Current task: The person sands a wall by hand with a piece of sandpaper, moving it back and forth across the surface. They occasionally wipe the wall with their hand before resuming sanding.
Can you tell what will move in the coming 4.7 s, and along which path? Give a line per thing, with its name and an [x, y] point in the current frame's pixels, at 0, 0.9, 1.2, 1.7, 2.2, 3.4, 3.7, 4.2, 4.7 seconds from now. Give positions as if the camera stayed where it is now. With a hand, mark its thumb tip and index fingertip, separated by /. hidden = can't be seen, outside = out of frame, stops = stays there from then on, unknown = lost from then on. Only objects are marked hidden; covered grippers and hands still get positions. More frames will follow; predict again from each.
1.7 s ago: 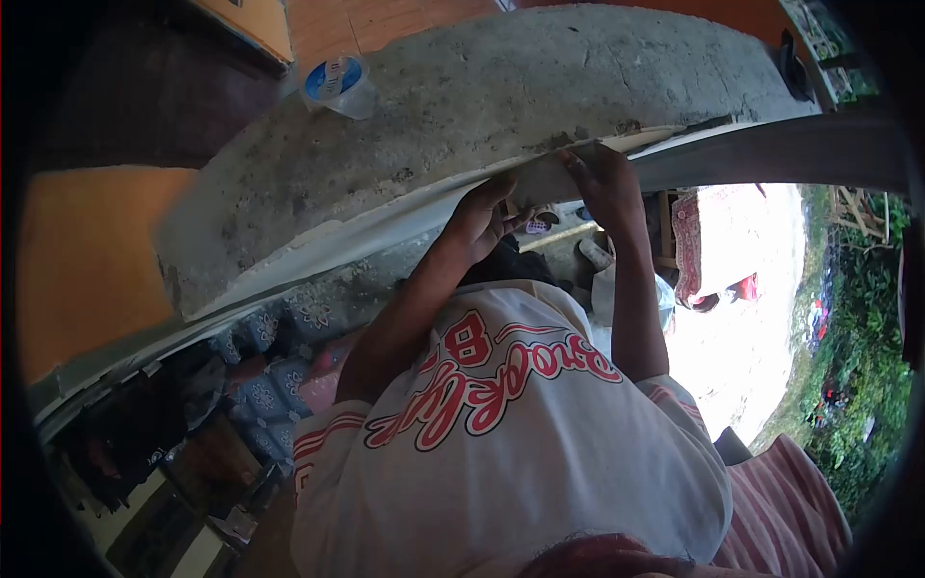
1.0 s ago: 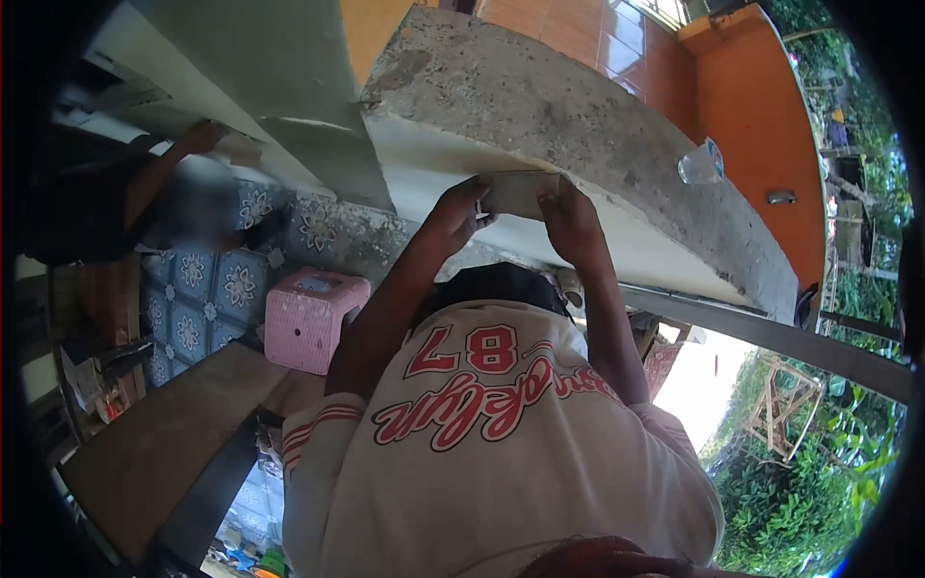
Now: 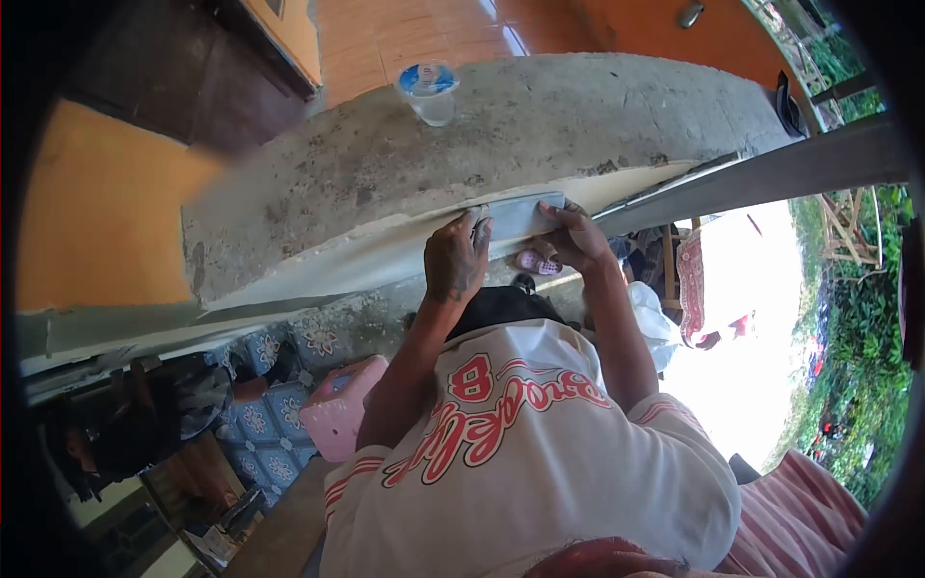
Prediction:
flat gray rectangular scraper sheet: [520, 217] [392, 254] [280, 296] [312, 278] [569, 206] [325, 294] [308, 298] [472, 241] [646, 195]
left hand: [491, 224]/[477, 218] [368, 258]/[379, 246] [252, 301]/[263, 286] [284, 276]/[285, 270] [544, 218]/[533, 221] [308, 293]/[310, 287] [285, 294]/[284, 296] [454, 244]/[450, 242] [627, 200]/[627, 197]
right hand: [546, 203]/[531, 201] [382, 246]/[397, 229] [277, 291]/[290, 288] [328, 268]/[325, 266] [595, 188]/[582, 192] [324, 286]/[325, 281] [322, 287]/[318, 280] [491, 226]/[480, 222] [667, 183]/[665, 174]

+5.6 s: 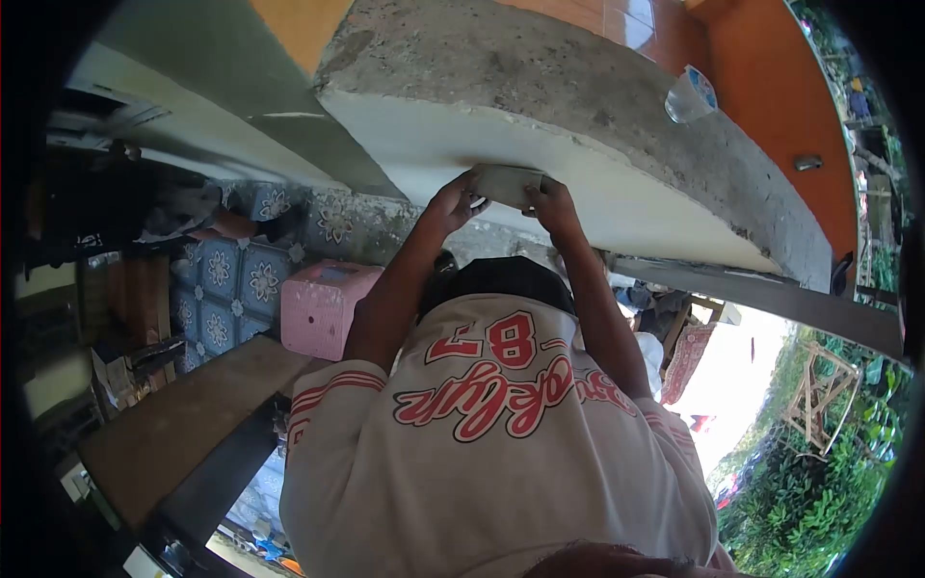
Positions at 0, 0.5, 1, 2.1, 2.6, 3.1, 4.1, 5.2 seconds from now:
flat gray rectangular scraper sheet: [506, 185] [459, 162] [691, 237] [438, 140] [402, 131] [655, 211] [544, 166] [572, 157]
left hand: [480, 177]/[483, 169] [446, 140]/[436, 137] [681, 232]/[676, 232] [402, 131]/[415, 126] [368, 106]/[367, 114] [653, 194]/[634, 194] [506, 158]/[513, 150] [571, 133]/[557, 120]
right hand: [523, 186]/[522, 186] [481, 164]/[473, 160] [713, 244]/[705, 236] [450, 136]/[451, 128] [425, 140]/[418, 141] [676, 220]/[663, 208] [558, 166]/[562, 164] [586, 167]/[560, 159]

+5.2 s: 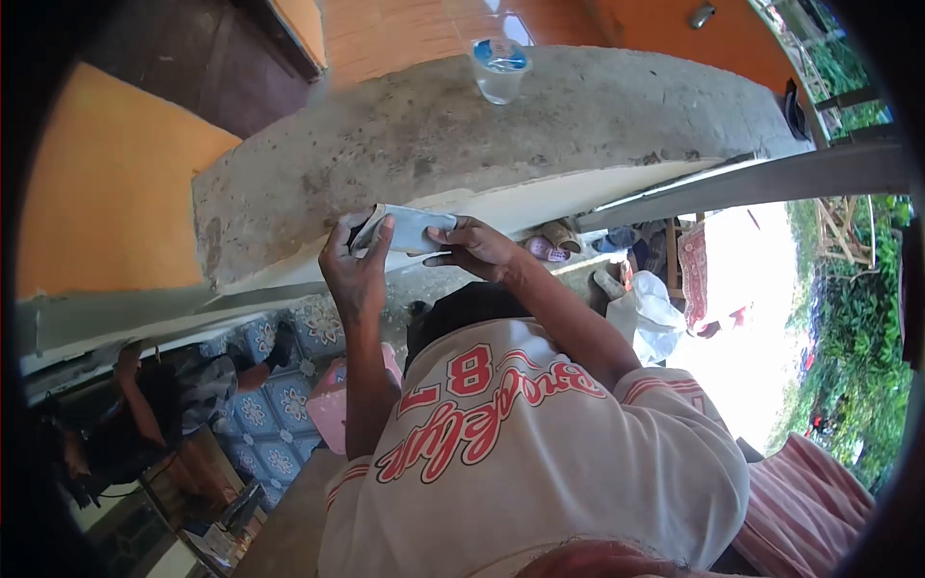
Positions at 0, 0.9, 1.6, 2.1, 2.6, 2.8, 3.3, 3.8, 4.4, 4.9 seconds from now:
flat gray rectangular scraper sheet: [412, 230] [590, 188] [278, 294] [366, 260] [635, 195] [635, 189] [386, 250] [242, 309] [375, 244] [655, 187]
left hand: [389, 220]/[374, 212] [573, 195]/[578, 193] [250, 292]/[265, 286] [349, 254]/[330, 252] [615, 208]/[600, 205] [613, 192]/[609, 186] [356, 261]/[369, 241] [218, 306]/[212, 297] [367, 238]/[346, 231] [638, 204]/[622, 194]
right hand: [432, 228]/[414, 226] [611, 184]/[620, 166] [278, 291]/[292, 287] [390, 244]/[385, 250] [670, 194]/[657, 188] [660, 190]/[656, 181] [399, 248]/[400, 236] [263, 308]/[265, 307] [402, 240]/[386, 234] [685, 183]/[672, 179]

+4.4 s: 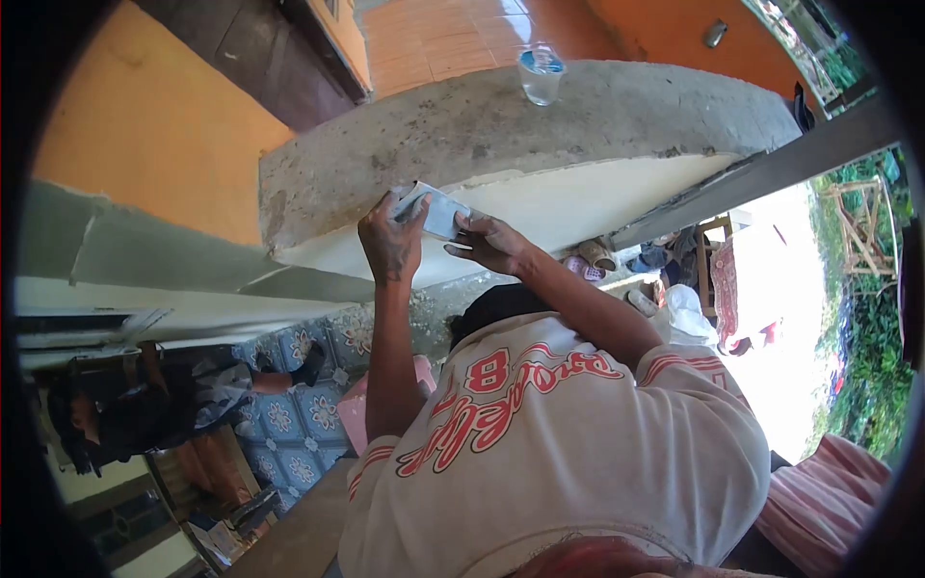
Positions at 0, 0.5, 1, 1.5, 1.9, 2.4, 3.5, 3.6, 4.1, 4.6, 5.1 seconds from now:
flat gray rectangular scraper sheet: [437, 212] [678, 177] [615, 175] [379, 247] [343, 255] [553, 190] [395, 240] [354, 258] [347, 248] [559, 184] [689, 173]
left hand: [433, 198]/[414, 194] [664, 191]/[649, 184] [601, 185]/[598, 182] [343, 247]/[352, 239] [313, 242]/[308, 246] [551, 180]/[533, 175] [365, 245]/[377, 241] [327, 259]/[336, 256] [329, 243]/[316, 239] [560, 173]/[544, 162] [669, 180]/[659, 181]
right hand: [460, 213]/[443, 212] [704, 172]/[693, 171] [645, 160]/[647, 151] [391, 238]/[396, 242] [366, 245]/[366, 253] [565, 192]/[545, 191] [404, 242]/[410, 243] [369, 249]/[373, 253] [361, 243]/[360, 247] [564, 184]/[543, 191] [706, 168]/[708, 167]

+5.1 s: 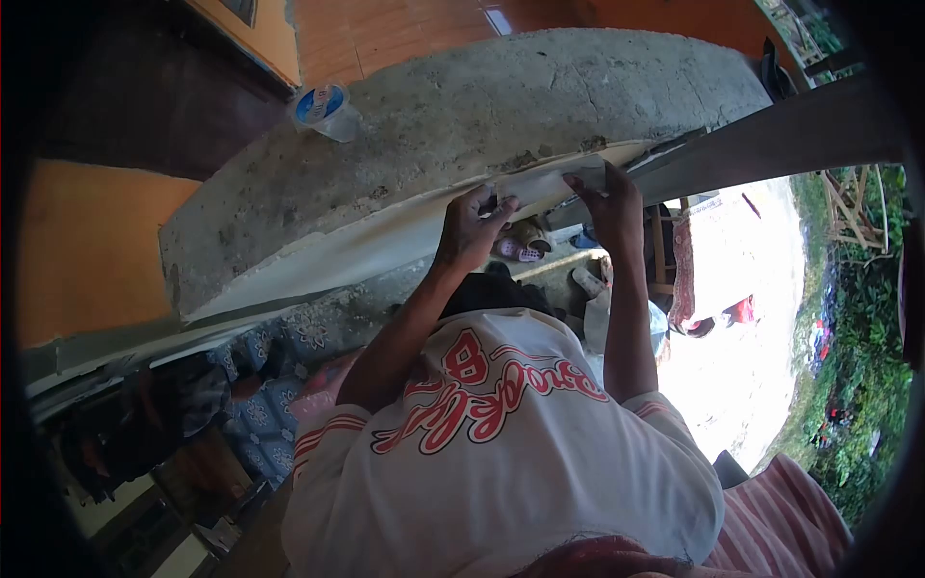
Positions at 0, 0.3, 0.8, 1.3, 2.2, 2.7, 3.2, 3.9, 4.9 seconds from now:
flat gray rectangular scraper sheet: [549, 185] [422, 216] [226, 315] [263, 284] [502, 190] [294, 275] [212, 320] [479, 205] [314, 273]
left hand: [516, 201]/[511, 198] [397, 228]/[407, 211] [204, 319]/[213, 309] [249, 294]/[244, 285] [470, 207]/[482, 206] [280, 281]/[301, 269] [194, 324]/[194, 318] [466, 224]/[455, 208] [286, 281]/[299, 273]
right hand: [571, 178]/[586, 170] [428, 210]/[444, 200] [232, 317]/[242, 311] [276, 288]/[279, 283] [522, 180]/[541, 160] [287, 272]/[296, 246] [226, 324]/[235, 318] [499, 202]/[490, 192] [330, 275]/[347, 267]

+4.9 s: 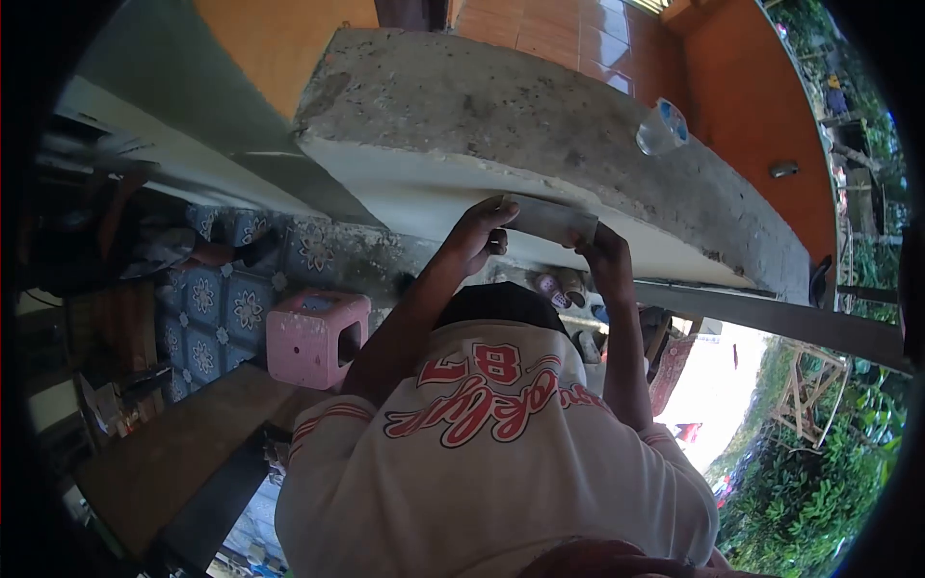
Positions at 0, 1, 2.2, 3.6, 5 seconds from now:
flat gray rectangular scraper sheet: [551, 221] [526, 204] [620, 237] [670, 260] [346, 166]
left hand: [517, 206]/[522, 207] [529, 195]/[521, 180] [588, 225]/[589, 223] [672, 269]/[667, 255] [318, 158]/[303, 157]
right hand: [575, 237]/[578, 238] [538, 213]/[520, 206] [647, 246]/[650, 234] [671, 264]/[663, 258] [371, 182]/[369, 185]

